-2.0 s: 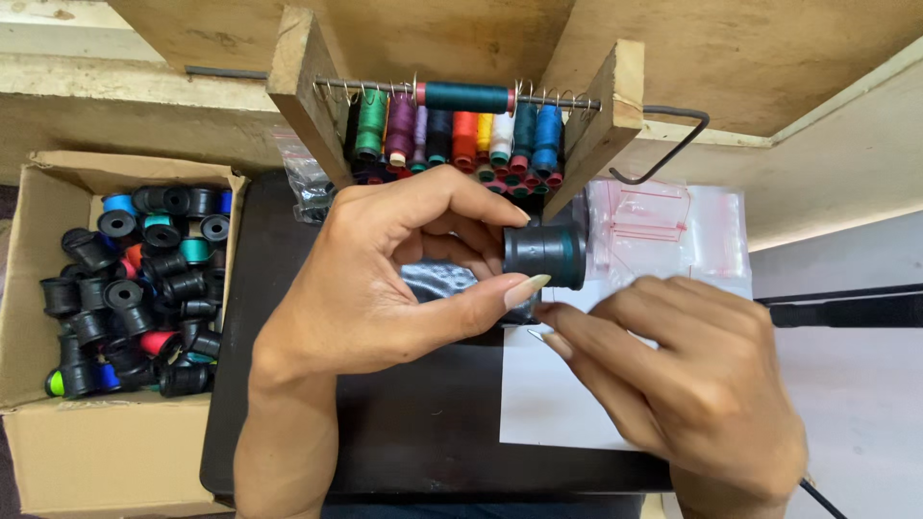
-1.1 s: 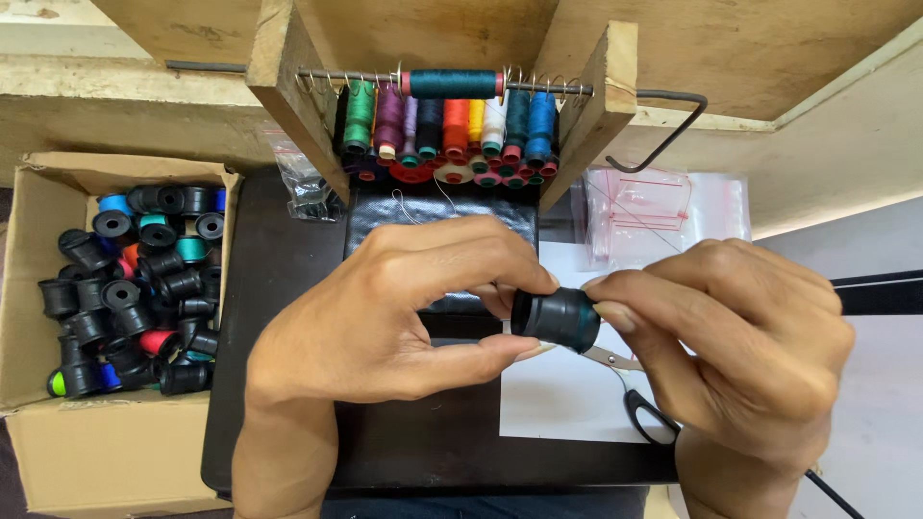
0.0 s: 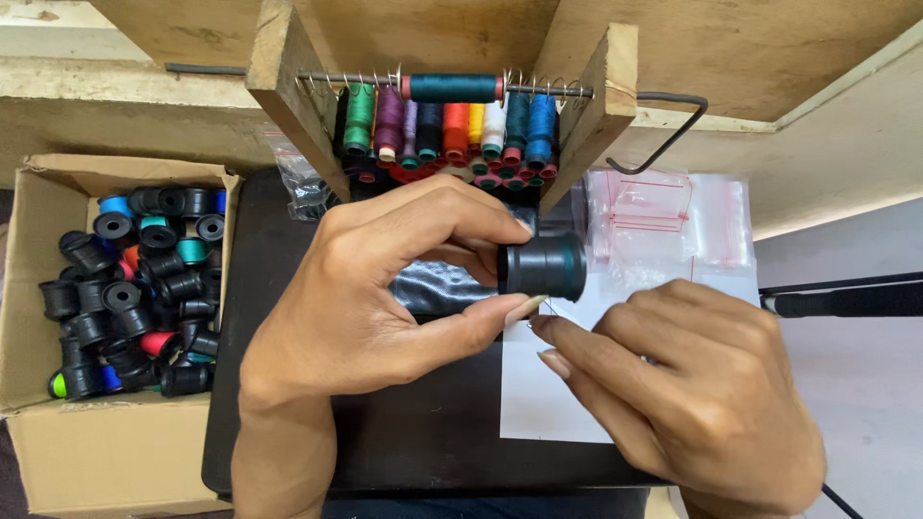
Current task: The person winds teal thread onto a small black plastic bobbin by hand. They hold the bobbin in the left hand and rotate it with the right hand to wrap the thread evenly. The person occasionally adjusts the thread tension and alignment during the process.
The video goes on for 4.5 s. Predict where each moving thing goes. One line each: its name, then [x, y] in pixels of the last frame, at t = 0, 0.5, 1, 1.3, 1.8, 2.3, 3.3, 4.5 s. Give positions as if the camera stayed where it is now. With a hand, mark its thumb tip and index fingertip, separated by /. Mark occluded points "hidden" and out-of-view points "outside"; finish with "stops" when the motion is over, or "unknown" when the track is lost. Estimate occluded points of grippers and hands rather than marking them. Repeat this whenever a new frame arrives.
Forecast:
black plastic bobbin with teal thread: [542, 267] [532, 285] [549, 332] [551, 336] [530, 277] [544, 311] [551, 350] [529, 277]
left hand: [530, 304]/[523, 239] [517, 317]/[514, 263] [526, 357]/[538, 317] [518, 362]/[537, 320] [516, 315]/[502, 254] [525, 339]/[521, 295] [514, 367]/[532, 340] [516, 312]/[501, 251]
right hand: [552, 349]/[544, 319] [589, 369]/[581, 352] [605, 296]/[594, 278] [592, 261]/[580, 261] [541, 325]/[558, 339] [596, 368]/[584, 359] [595, 282]/[579, 290] [555, 371]/[544, 347]

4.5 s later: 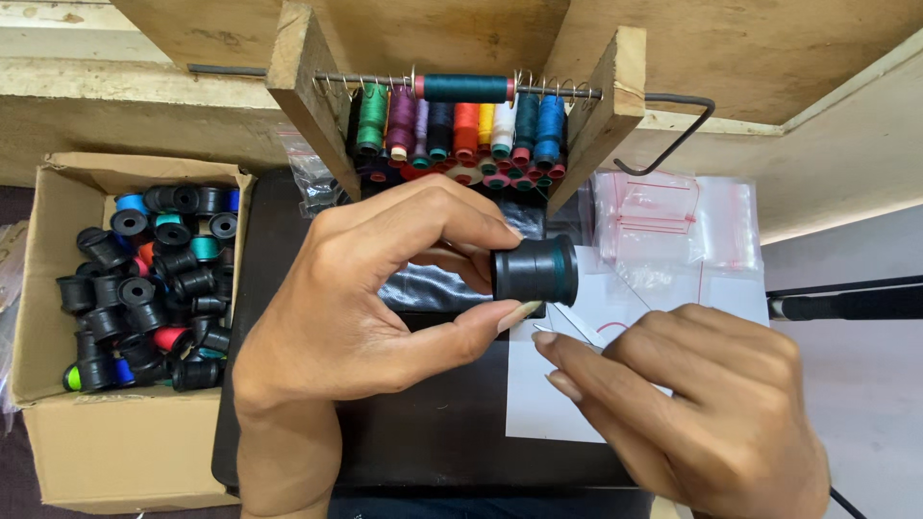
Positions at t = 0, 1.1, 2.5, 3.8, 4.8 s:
black plastic bobbin with teal thread: [535, 272] [563, 347] [546, 279] [545, 270] [567, 331]
left hand: [522, 307]/[508, 248] [538, 380]/[542, 337] [528, 309]/[557, 247] [526, 294]/[557, 231] [544, 354]/[592, 310]
right hand: [559, 366]/[549, 343] [599, 273]/[595, 272] [598, 356]/[590, 365] [552, 316]/[550, 316] [629, 309]/[623, 319]

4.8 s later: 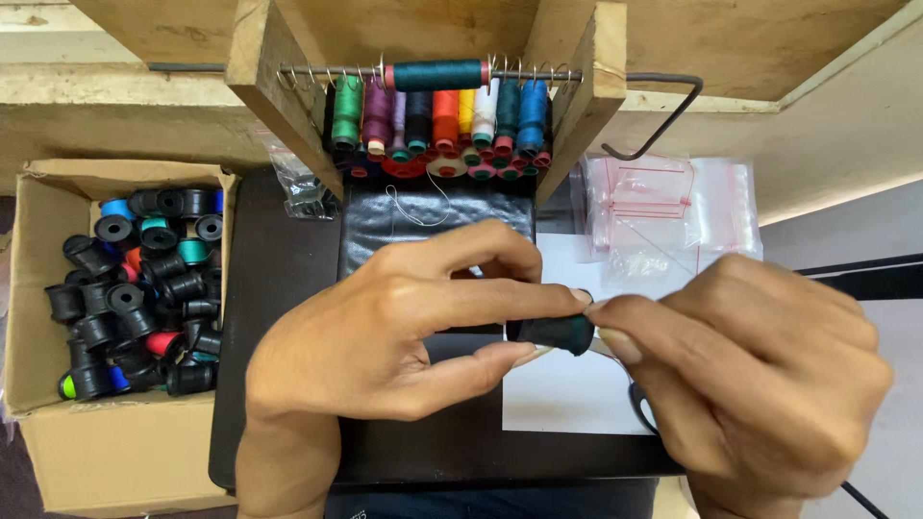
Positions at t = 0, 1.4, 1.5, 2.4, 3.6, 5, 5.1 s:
black plastic bobbin with teal thread: [552, 326] [536, 273] [546, 285] [549, 295] [542, 282] [552, 324] [541, 297]
left hand: [528, 351]/[578, 303] [519, 310]/[522, 248] [527, 321]/[530, 258] [530, 331]/[532, 274] [519, 321]/[515, 262] [519, 366]/[524, 300] [517, 339]/[511, 272]
right hand: [617, 301]/[612, 310] [575, 352]/[567, 356] [588, 350]/[580, 365] [630, 340]/[607, 353] [552, 292]/[581, 313] [598, 264]/[555, 272] [585, 276]/[571, 304]

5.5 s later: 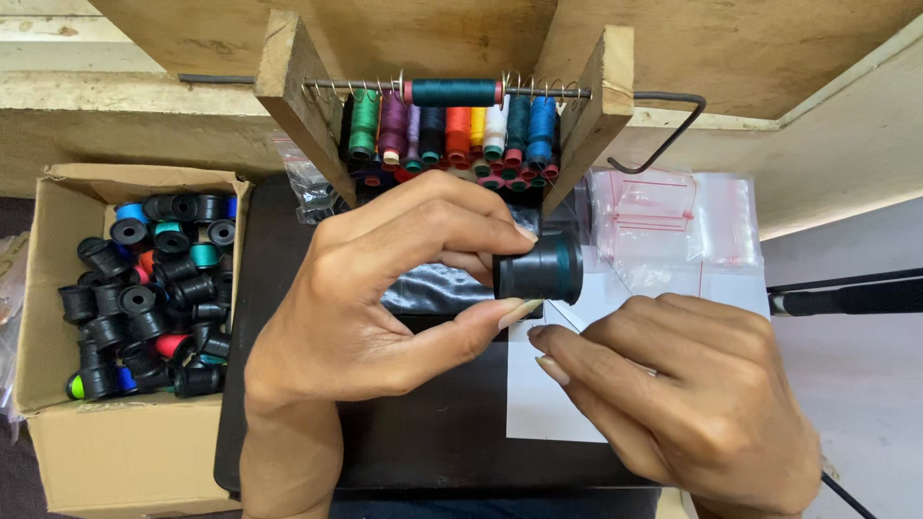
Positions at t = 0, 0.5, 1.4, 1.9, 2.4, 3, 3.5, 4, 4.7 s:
black plastic bobbin with teal thread: [538, 270] [551, 315] [559, 356] [549, 318] [534, 270] [541, 283] [554, 325] [551, 354] [535, 320]
left hand: [524, 305]/[523, 240] [531, 339]/[541, 303] [522, 385]/[544, 346] [513, 357]/[525, 299] [521, 311]/[520, 241] [525, 315]/[529, 258] [534, 355]/[546, 306] [522, 380]/[546, 337] [510, 348]/[551, 281]
right hand: [556, 349]/[549, 345] [610, 353]/[595, 363] [586, 270]/[581, 284] [587, 277]/[546, 285] [539, 323]/[548, 329] [579, 353]/[573, 350] [605, 315]/[594, 321] [601, 290]/[581, 300] [574, 289]/[557, 289]

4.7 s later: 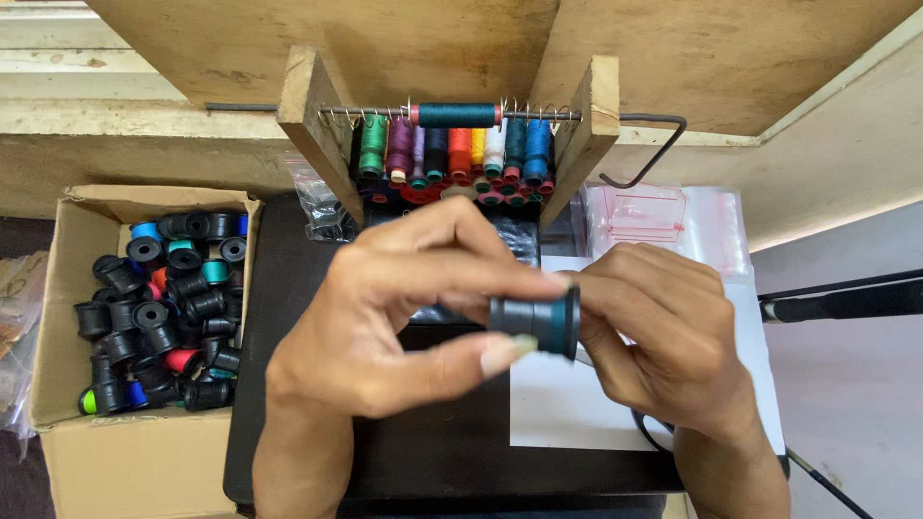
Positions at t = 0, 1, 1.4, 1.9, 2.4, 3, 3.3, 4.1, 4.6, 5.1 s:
black plastic bobbin with teal thread: [535, 320] [515, 232] [493, 247] [449, 304] [478, 366] [519, 471] [535, 510] [530, 518] [505, 457] [520, 460]
left hand: [513, 346]/[549, 284] [500, 232]/[529, 190] [473, 255]/[504, 199] [438, 304]/[457, 269] [468, 377]/[463, 340] [502, 499]/[507, 459] outside/[522, 510] outside [489, 497]/[478, 446] [504, 492]/[500, 453]
right hand: [571, 294]/[555, 295] [534, 358]/[520, 334] [543, 407]/[528, 357] [519, 461]/[504, 437] outside outside/[584, 515] [572, 446]/[570, 454] [562, 447]/[535, 457] [533, 511]/[525, 494] outside

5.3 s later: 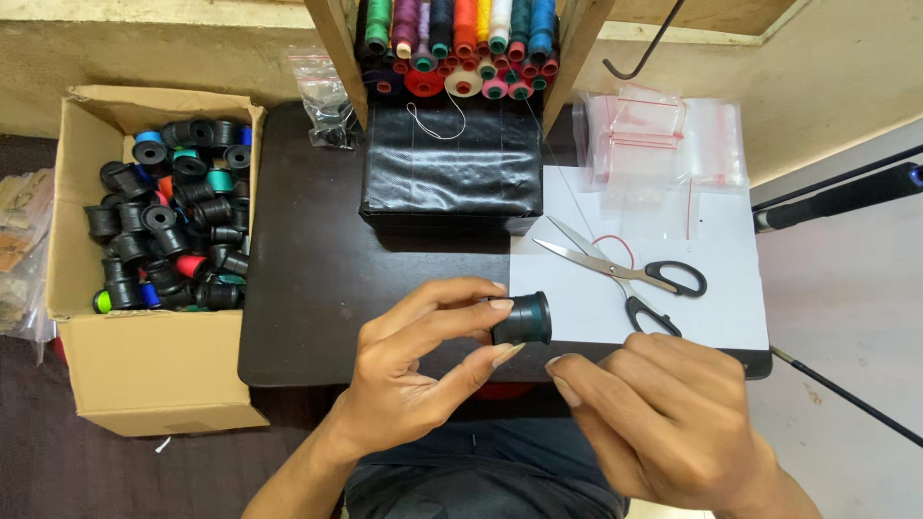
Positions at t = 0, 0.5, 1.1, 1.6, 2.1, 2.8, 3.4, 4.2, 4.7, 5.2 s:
black plastic bobbin with teal thread: [521, 320] [538, 350] [538, 340] [550, 209] [559, 170] [559, 168] [560, 160] [556, 105] [565, 133] [567, 156]
left hand: [505, 350]/[503, 310] [516, 378]/[524, 342] [513, 373]/[518, 333] [528, 247]/[520, 189] [544, 199]/[547, 145] [546, 184]/[555, 136] [539, 181]/[548, 129] [544, 127]/[538, 80] [558, 156]/[560, 114] [559, 177]/[567, 131]
right hand: [572, 373]/[564, 372] [595, 312]/[577, 319] [549, 280]/[538, 289] [556, 278]/[550, 271] [612, 229]/[608, 233] [597, 103]/[594, 122] [583, 111]/[577, 134] [567, 202]/[567, 198] [630, 172]/[612, 190] [631, 119]/[619, 141]

